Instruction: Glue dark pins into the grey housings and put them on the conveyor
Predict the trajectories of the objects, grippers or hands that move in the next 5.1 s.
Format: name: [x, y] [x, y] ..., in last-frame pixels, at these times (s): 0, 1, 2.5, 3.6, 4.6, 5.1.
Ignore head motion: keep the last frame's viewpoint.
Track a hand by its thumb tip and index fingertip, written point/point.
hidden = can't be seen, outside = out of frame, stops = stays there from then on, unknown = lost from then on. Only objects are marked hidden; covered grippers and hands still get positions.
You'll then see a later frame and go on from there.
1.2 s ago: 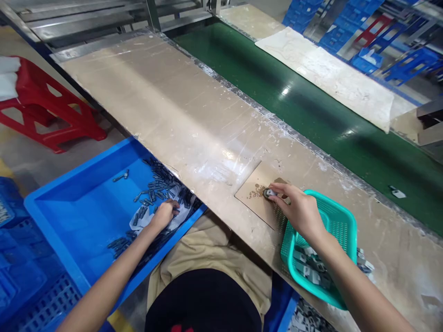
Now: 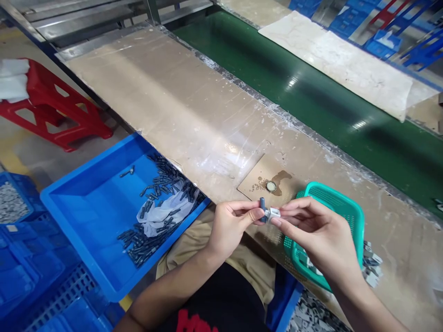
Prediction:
grey housing: [274, 214] [439, 156] stops
dark pin: [264, 208] [431, 159] stops
grey housing: hidden hidden [303, 183] [278, 192] [298, 165] [405, 175]
dark pin: hidden hidden hidden [248, 197] [291, 163] [401, 177]
left hand: [270, 211]/[265, 203] [175, 191]/[169, 181] [171, 207]/[170, 206] [256, 206]/[257, 201] [245, 190]/[243, 184] [177, 210]/[178, 204]
right hand: [276, 221]/[284, 211] [392, 172]/[387, 173] [302, 188]/[294, 178] [286, 202]/[294, 192] [298, 172]/[302, 162] [372, 171]/[373, 170]

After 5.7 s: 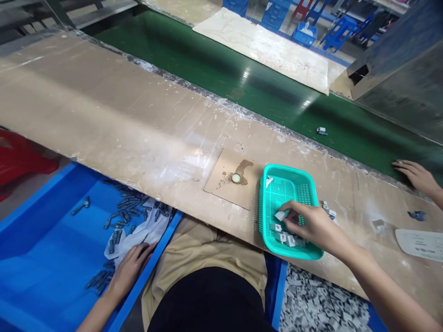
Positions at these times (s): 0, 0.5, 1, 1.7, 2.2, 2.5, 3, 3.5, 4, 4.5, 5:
grey housing: [280, 215] [262, 200] [215, 181] [204, 182] [168, 193] [132, 213] [155, 206] [311, 128] [294, 150] stops
dark pin: hidden hidden [141, 235] [127, 241] [107, 219] [111, 214] [127, 209] [307, 126] [292, 153] stops
grey housing: hidden hidden hidden hidden hidden hidden hidden hidden hidden [277, 219] [269, 194]
dark pin: hidden hidden hidden hidden hidden hidden hidden hidden hidden [143, 251] [141, 236]
left hand: [149, 256]/[156, 250] [145, 238]/[146, 237] [147, 232]/[149, 227] [158, 241]/[158, 238] [199, 209]/[200, 203] [224, 201]/[218, 194] [228, 196]/[226, 194] [130, 224]/[126, 215] [156, 245]/[159, 237] [152, 247]/[151, 245] [146, 236]/[145, 229]
right hand: [283, 219]/[280, 214] [280, 193]/[274, 189] [241, 181]/[237, 175] [239, 181]/[235, 174] [237, 187]/[240, 175] [236, 200]/[241, 188] [231, 200]/[234, 178] [310, 124]/[318, 128] [293, 213]/[285, 205] [280, 221]/[273, 218] [266, 196]/[265, 184]

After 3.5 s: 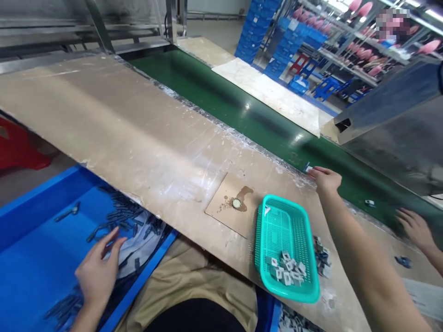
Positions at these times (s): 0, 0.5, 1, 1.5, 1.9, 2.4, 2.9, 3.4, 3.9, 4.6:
grey housing: [309, 170] [302, 195] [302, 195] [302, 195] [302, 195] [302, 195] [302, 195] [302, 195] [302, 195] hidden
dark pin: [307, 167] [300, 197] [300, 197] [300, 197] [300, 197] [300, 197] [300, 197] [300, 197] [300, 197] hidden
grey housing: hidden hidden [283, 256] [262, 238] [221, 213] [212, 215] [150, 262] [168, 253] [320, 175] [333, 201]
dark pin: hidden hidden [131, 273] [137, 255] [139, 247] [148, 245] [152, 256] [172, 248] [317, 176] [330, 199]
left hand: [124, 240]/[121, 228] [143, 267]/[147, 258] [140, 269]/[138, 266] [140, 255]/[139, 247] [143, 246]/[151, 242] [177, 238]/[173, 227] [227, 229]/[221, 215] [231, 226]/[232, 221] [128, 238]/[130, 226] [126, 283]/[138, 269]
right hand: [308, 163]/[314, 168] [292, 248]/[284, 238] [279, 255]/[272, 251] [268, 228]/[267, 215] [246, 208]/[245, 201] [240, 208]/[240, 199] [240, 236]/[247, 225] [235, 232]/[242, 218] [320, 164]/[321, 168] [289, 252]/[283, 255]

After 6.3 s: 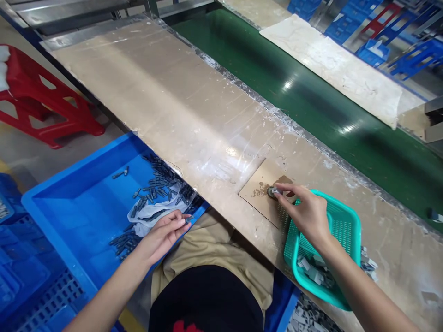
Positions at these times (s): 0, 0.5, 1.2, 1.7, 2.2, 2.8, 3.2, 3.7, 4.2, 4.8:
grey housing: [275, 192] [291, 212] [282, 223] [284, 207] [427, 193] stops
dark pin: [186, 219] [250, 218] [275, 218] [276, 204] [420, 194] stops
grey housing: hidden hidden hidden hidden hidden hidden [368, 246] [305, 200] [274, 193] [280, 209]
dark pin: hidden hidden hidden hidden hidden hidden [174, 223] [204, 229] [231, 224] [252, 214]
left hand: [187, 223]/[181, 221] [252, 221]/[253, 215] [283, 228]/[276, 218] [283, 214]/[277, 203] [174, 218]/[176, 211] [175, 229]/[177, 229] [162, 219]/[167, 215] [200, 224]/[202, 212] [230, 218]/[235, 219] [260, 224]/[255, 211]
right hand: [279, 193]/[276, 188] [294, 215]/[299, 202] [284, 231]/[287, 219] [281, 212]/[282, 198] [403, 151]/[382, 161] [322, 259]/[312, 254] [349, 238]/[330, 226] [300, 197]/[297, 189] [280, 195]/[276, 189] [283, 210]/[283, 197]

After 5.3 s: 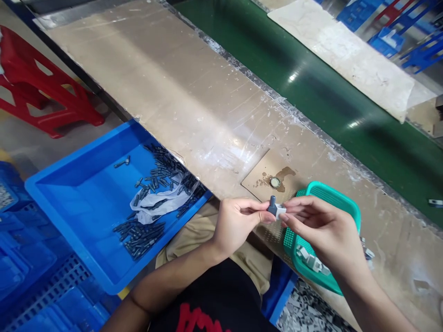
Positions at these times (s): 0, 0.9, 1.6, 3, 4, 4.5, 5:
grey housing: [280, 211] outside stops
dark pin: [273, 206] outside stops
grey housing: hidden hidden [331, 239] [299, 204] [362, 154] outside outside
dark pin: hidden hidden hidden [267, 197] [356, 151] outside outside
left hand: [282, 215]/[273, 207] [172, 217]/[179, 206] [184, 211]/[183, 214] [266, 207]/[257, 194] [235, 202]/[228, 182] unknown
right hand: [281, 216]/[285, 206] [385, 169]/[389, 171] [317, 239]/[310, 234] [290, 209]/[290, 198] [346, 160]/[347, 158] [381, 197]/[375, 187] [321, 254]/[312, 252]

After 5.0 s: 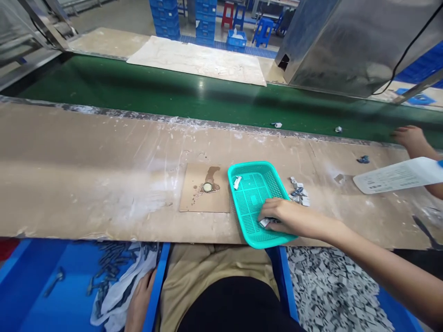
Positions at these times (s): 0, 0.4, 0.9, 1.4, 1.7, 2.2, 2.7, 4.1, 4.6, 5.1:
grey housing: [265, 221] [244, 198] [186, 196] [186, 200] [183, 199] [182, 203] [180, 207] [222, 144] [250, 124] [250, 124]
dark pin: hidden hidden hidden [126, 292] [93, 302] [111, 287] [138, 283] [216, 145] [248, 127] [248, 127]
left hand: [150, 287]/[160, 267] [151, 275]/[160, 258] [157, 272]/[165, 258] [145, 282]/[150, 274] [129, 283]/[126, 278] [157, 259]/[156, 249] [177, 257]/[179, 247] [147, 244]/[145, 231] [151, 280]/[157, 264] [159, 265]/[160, 264]
right hand: [266, 224]/[262, 227] [249, 195]/[245, 188] [207, 189]/[204, 178] [206, 191]/[203, 185] [205, 190]/[204, 182] [204, 192]/[204, 186] [203, 193]/[203, 185] [229, 145]/[234, 140] [260, 137]/[259, 136] [263, 221]/[262, 225]

